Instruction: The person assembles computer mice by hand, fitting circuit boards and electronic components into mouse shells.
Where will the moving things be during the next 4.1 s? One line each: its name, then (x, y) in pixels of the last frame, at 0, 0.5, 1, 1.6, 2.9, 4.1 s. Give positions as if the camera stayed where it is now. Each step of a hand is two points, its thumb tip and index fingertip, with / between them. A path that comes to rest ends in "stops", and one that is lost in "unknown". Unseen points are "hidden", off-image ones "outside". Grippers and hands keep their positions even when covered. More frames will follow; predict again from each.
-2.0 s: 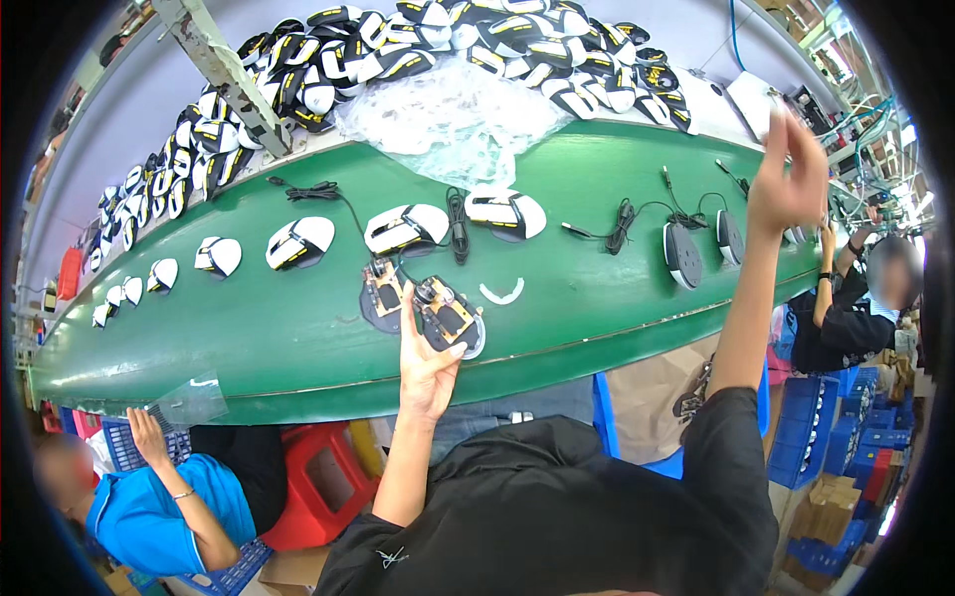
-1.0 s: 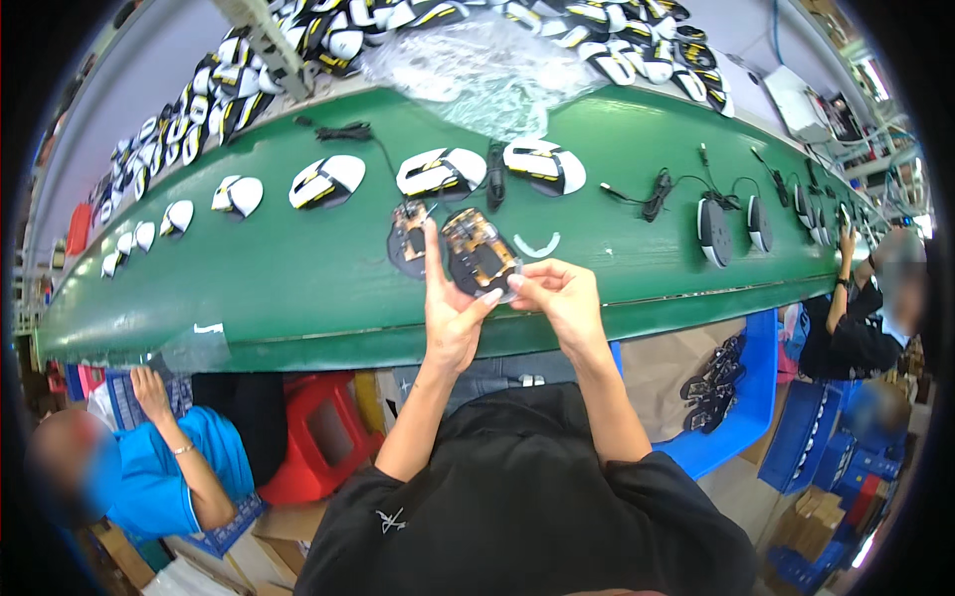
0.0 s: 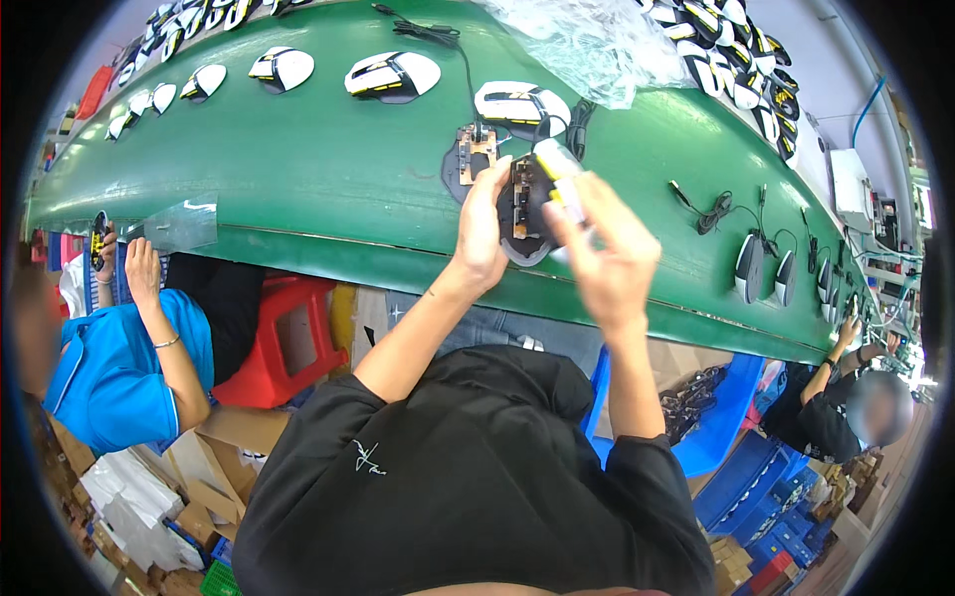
black wired mouse base with circuit board: (524, 209) (541, 215) (564, 226) (570, 247) (717, 233) (717, 233)
white and black mouse top shell: (561, 177) (567, 201) (567, 253) (573, 238) hidden hidden
black wired mouse base with circuit board: (470, 159) (470, 159) (470, 159) (470, 159) (470, 184) (481, 173)
translucent curved plastic strip: (615, 221) (615, 221) (615, 221) (615, 221) (507, 230) (505, 223)
left hand: (498, 160)/(538, 155) (560, 206)/(561, 155) (567, 248)/(583, 205) (551, 206)/(571, 186) (486, 207)/(445, 140) (485, 214)/(464, 162)
right hand: (558, 210)/(578, 176) (556, 240)/(591, 185) (558, 292)/(600, 220) (575, 289)/(618, 233) (512, 218)/(523, 202) (514, 212)/(517, 202)

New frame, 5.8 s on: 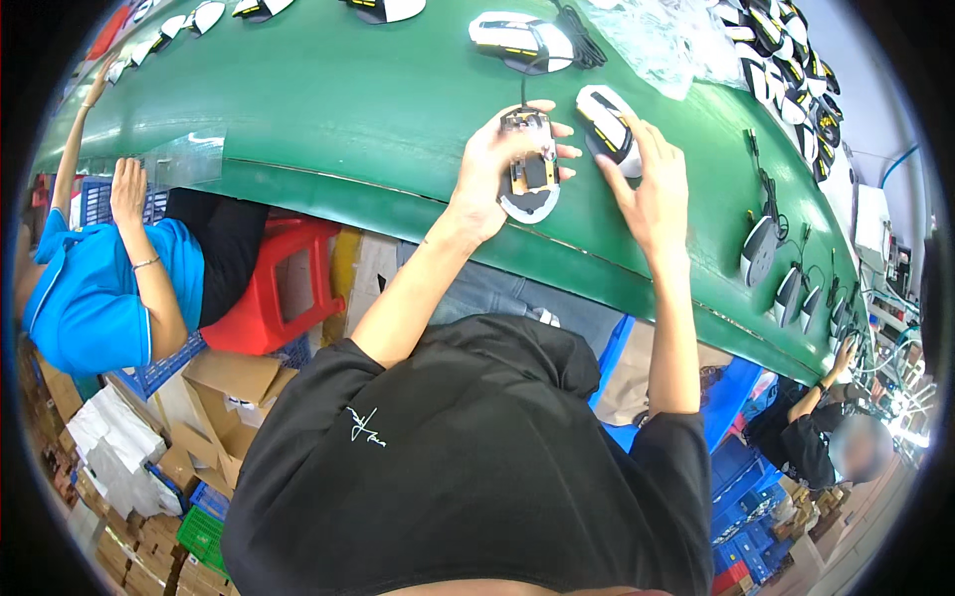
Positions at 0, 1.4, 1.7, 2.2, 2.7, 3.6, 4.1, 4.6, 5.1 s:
black wired mouse base with circuit board: (528, 164) (578, 183) (772, 186) (791, 274) stops
white and black mouse top shell: (609, 128) (598, 177) (775, 177) hidden hidden hidden hidden hidden hidden
white and black mouse top shell: (521, 40) (521, 40) (521, 40) (521, 40) (521, 40) (414, 11) outside (590, 22) (590, 22)
white and black mouse top shell: (385, 7) (385, 7) (385, 7) (385, 7) (385, 7) (385, 7) outside outside outside
white and black mouse top shell: (261, 7) (261, 7) (261, 7) (261, 7) (261, 7) outside outside outside hidden
left hand: (524, 119)/(553, 108) (553, 136)/(578, 140) (554, 163)/(561, 157) outside (605, 177)/(695, 137) outside outside (235, 14)/(234, 10) outside
right hand: (616, 157)/(633, 115) (616, 207)/(635, 174) (765, 202)/(798, 188) (686, 253)/(705, 236) (614, 204)/(624, 179) (406, 26)/outside (313, 8)/outside (614, 238)/(617, 215) (642, 416)/(648, 415)

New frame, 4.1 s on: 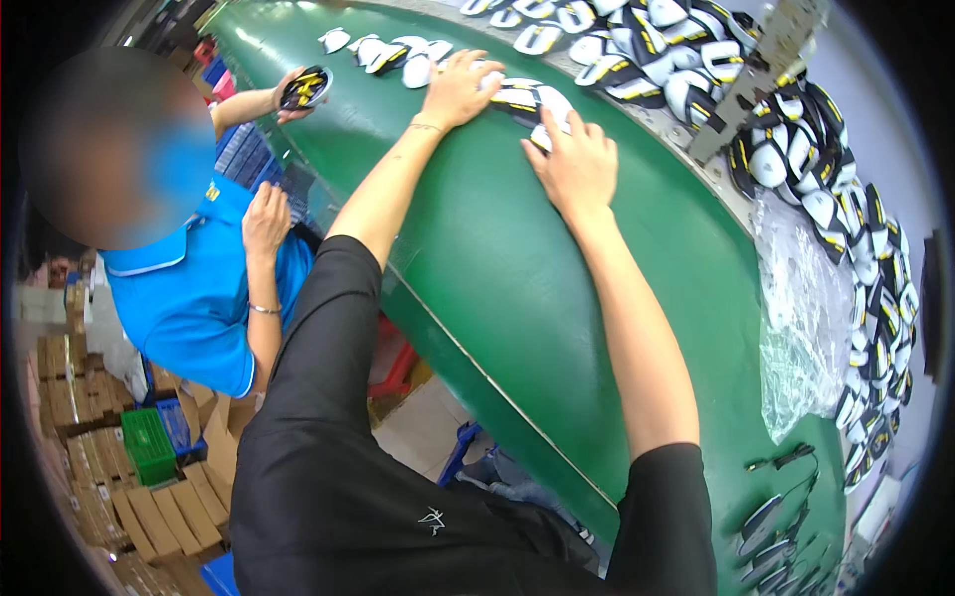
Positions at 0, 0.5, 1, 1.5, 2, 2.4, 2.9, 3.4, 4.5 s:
white and black mouse top shell: (549, 128) (772, 413) stops
white and black mouse top shell: (525, 98) (795, 419) stops
tangled bunch of black wired mouse bases: outside outside outside outside outside outside (630, 593) (634, 584) outside
left hand: (501, 82)/(501, 66) (449, 78)/(449, 72) (597, 97)/(587, 66) outside outside outside outside outside outside
right hand: (530, 145)/(548, 108) (656, 522)/(668, 512) outside (645, 591)/(643, 595) outside outside outside (665, 593)/outside outside

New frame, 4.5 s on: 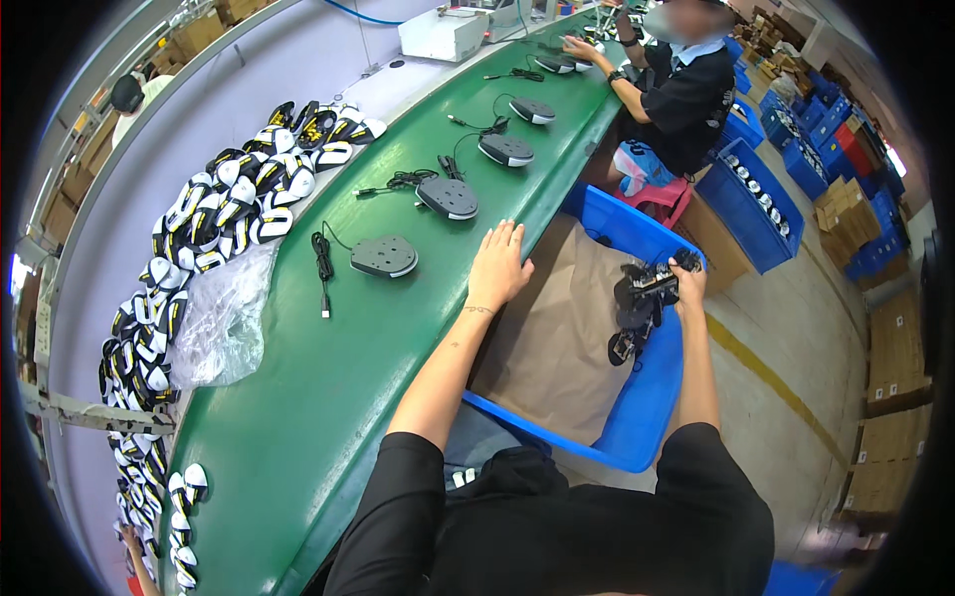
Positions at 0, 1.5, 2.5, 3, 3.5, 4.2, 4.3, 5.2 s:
tangled bunch of black wired mouse bases: (652, 291) (643, 289) (293, 407) (233, 481) (242, 486) (268, 457) (268, 457) (255, 504)
left hand: (528, 261)/(518, 224) (514, 433)/(526, 401) (309, 414)/(331, 381) (272, 506)/(265, 480) (252, 528)/(256, 510) (257, 495)/(259, 484) (255, 493)/(257, 482) (241, 524)/(243, 518)
right hand: (669, 259)/(679, 256) (666, 251)/(685, 227) (224, 427)/(205, 352) (196, 468)/(184, 439) (211, 465)/(201, 442) (247, 416)/(244, 397) (249, 412)/(246, 389) (254, 456)/(247, 440)

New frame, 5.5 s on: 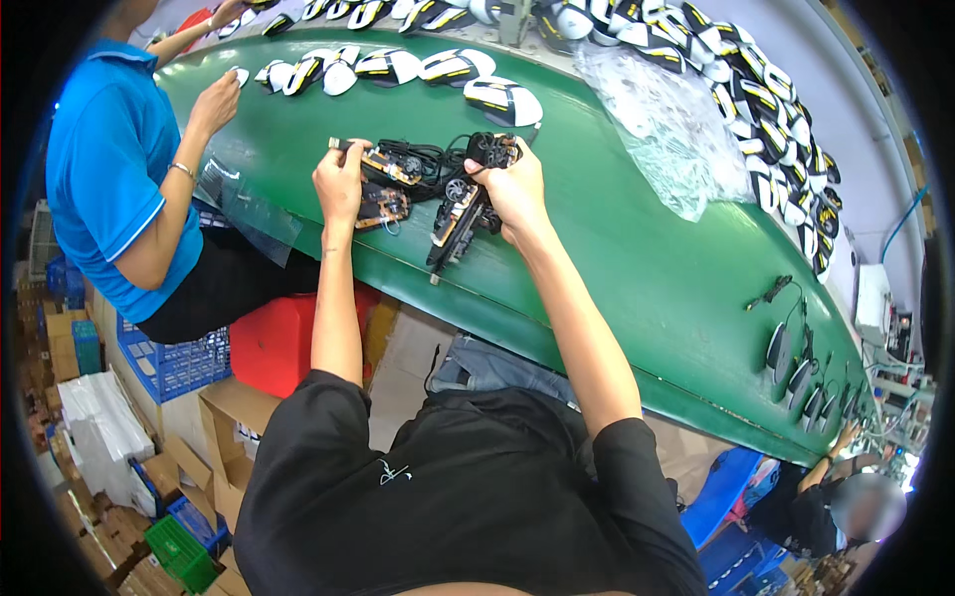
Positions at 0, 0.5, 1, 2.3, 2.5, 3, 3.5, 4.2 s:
tangled bunch of black wired mouse bases: (418, 182) (374, 141) (375, 157) (359, 165) (361, 165) (374, 166) stops
black wired mouse base with circuit board: (461, 218) (393, 162) (504, 138) (695, 170) (688, 219) (652, 272) (592, 274) hidden
left hand: (359, 143)/(367, 142) (333, 94)/(321, 94) (412, 187)/(385, 158) (437, 144)/(440, 134) (412, 108)/(422, 115) (493, 181)/(493, 167) (483, 236)/(492, 225) (509, 169)/(521, 160)
right hand: (465, 166)/(483, 151) (391, 118)/(403, 106) (445, 151)/(468, 130) (668, 106)/(655, 105) (664, 219)/(675, 212) (628, 248)/(635, 221) (570, 267)/(573, 250) (458, 284)/(468, 285)

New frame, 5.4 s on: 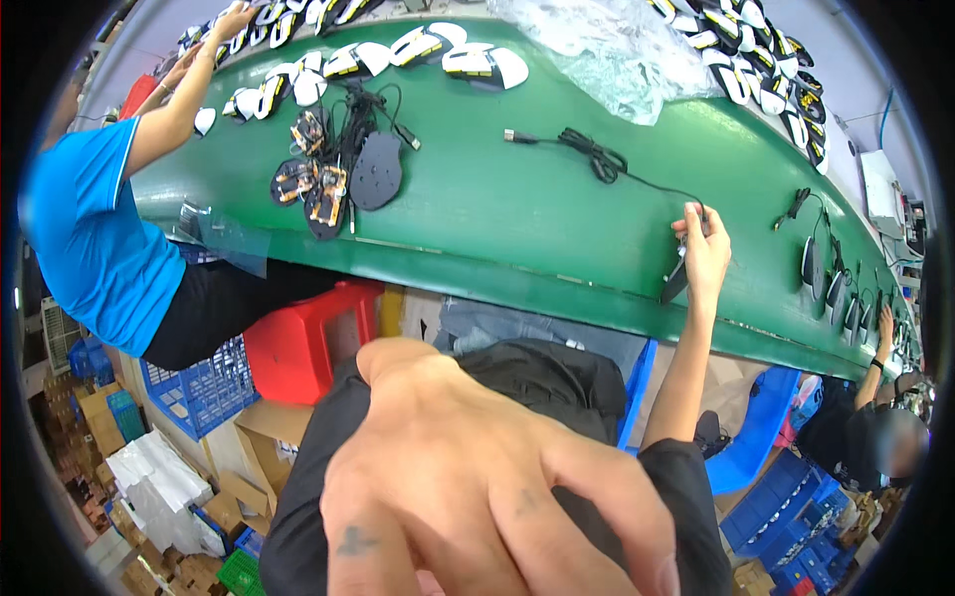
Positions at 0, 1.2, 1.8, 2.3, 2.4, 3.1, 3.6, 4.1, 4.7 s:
black wired mouse base with circuit board: (679, 271) (591, 255) (573, 256) (572, 266) (568, 264) (532, 247) (516, 238) (514, 216) (485, 215)
left hand: outside (599, 229)/(621, 225) (572, 210)/(601, 227) (577, 224)/(597, 238) (575, 227)/(593, 238) (523, 202)/(554, 211) (497, 188)/(541, 182) (539, 206)/(533, 168) (510, 210)/(499, 166)
right hand: (691, 203)/(687, 205) (641, 199)/(634, 197) (617, 209)/(617, 200) (609, 226)/(608, 219) (606, 226)/(607, 223) (572, 194)/(569, 183) (561, 240)/(564, 228) (543, 225)/(549, 223) (624, 51)/(628, 58)

